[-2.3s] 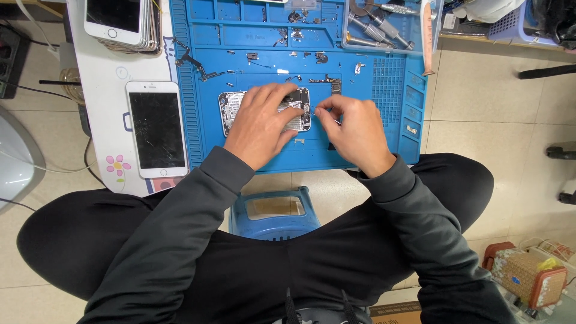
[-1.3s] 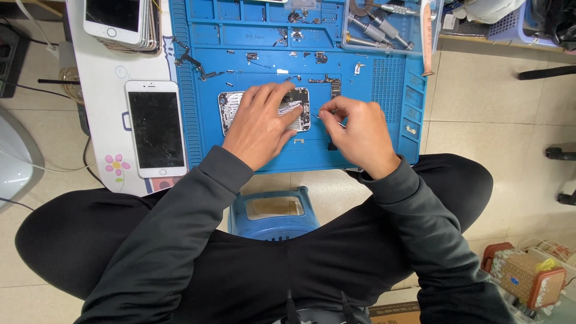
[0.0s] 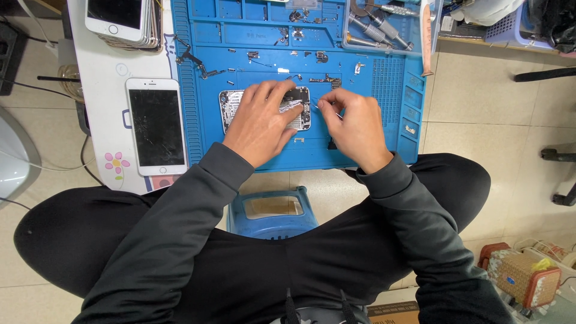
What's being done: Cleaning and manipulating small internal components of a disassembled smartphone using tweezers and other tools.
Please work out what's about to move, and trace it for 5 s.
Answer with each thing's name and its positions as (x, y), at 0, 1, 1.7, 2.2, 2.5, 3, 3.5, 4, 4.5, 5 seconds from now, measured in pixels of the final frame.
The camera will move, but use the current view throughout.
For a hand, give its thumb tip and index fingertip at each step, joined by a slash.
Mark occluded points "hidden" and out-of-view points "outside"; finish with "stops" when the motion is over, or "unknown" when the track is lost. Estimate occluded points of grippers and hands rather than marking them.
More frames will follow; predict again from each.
curved metal tweezers: (336, 112) (351, 177) (344, 162) (336, 164) (335, 163) (334, 161) (337, 161) (349, 95) (346, 93) (352, 96)
left hand: (293, 129)/(299, 111) (293, 130)/(297, 112) (292, 130)/(297, 112) (292, 130)/(296, 112) (293, 131)/(296, 113) (292, 130)/(295, 112) (294, 130)/(297, 112) (302, 114)/(296, 111) (301, 109)/(297, 108) (303, 108)/(303, 107)
right hand: (325, 101)/(320, 102) (331, 171)/(341, 142) (316, 160)/(321, 160) (317, 158)/(320, 156) (315, 157)/(317, 155) (314, 155)/(316, 154) (319, 155)/(318, 153) (327, 99)/(326, 97) (324, 101)/(323, 99) (329, 100)/(328, 97)

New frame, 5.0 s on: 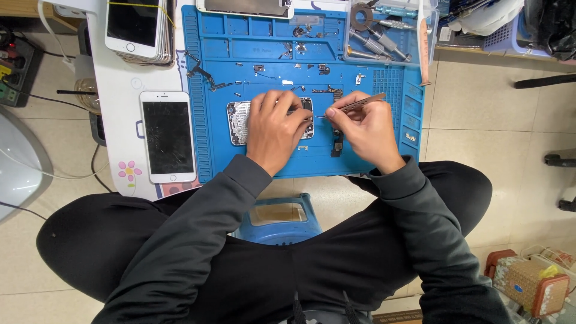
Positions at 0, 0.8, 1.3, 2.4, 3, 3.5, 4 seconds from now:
curved metal tweezers: (353, 106) (357, 107) (371, 128) (360, 134) (359, 112) (347, 110) (346, 111)
left hand: (306, 118)/(306, 117) (312, 118)/(314, 120) (313, 115)/(315, 113) (314, 118)/(317, 117) (305, 126)/(303, 117) (306, 133)/(306, 117) (306, 132)/(306, 117)
right hand: (330, 110)/(330, 108) (331, 115)/(331, 113) (340, 119)/(341, 117) (332, 126)/(327, 127) (335, 110)/(334, 106) (328, 109)/(328, 104) (327, 110)/(327, 106)

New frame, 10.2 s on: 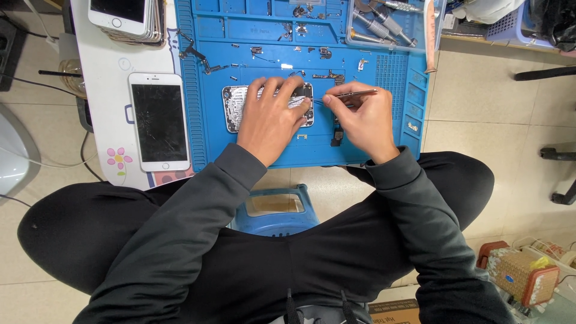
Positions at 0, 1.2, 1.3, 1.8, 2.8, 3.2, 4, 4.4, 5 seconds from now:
curved metal tweezers: (347, 95) (401, 112) (401, 112) (396, 115) (388, 110) stops
grey precision screwdriver: (393, 27) (393, 27) (393, 27) (393, 27) (399, 25) (405, 40) (343, 82) (340, 87) (337, 87)
right hand: (329, 96)/(328, 93) (397, 105)/(396, 88) (397, 109)/(397, 90) (387, 125)/(392, 96) (397, 29)/(410, 18) (398, 48)/(406, 32) (331, 92)/(338, 76) (326, 95)/(334, 80) (324, 95)/(333, 82)

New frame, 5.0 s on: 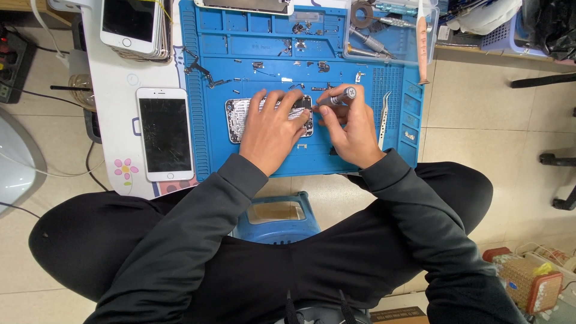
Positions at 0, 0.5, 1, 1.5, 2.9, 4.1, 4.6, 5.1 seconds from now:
grey precision screwdriver: (335, 100) (334, 100) (329, 102) (324, 96) stops
right hand: (323, 107)/(331, 95) (322, 107)/(330, 95) (321, 109)/(328, 93) (332, 100)/(321, 83) (324, 98)/(321, 86) (325, 99)/(322, 83) (327, 100)/(326, 85) (323, 101)/(320, 87)

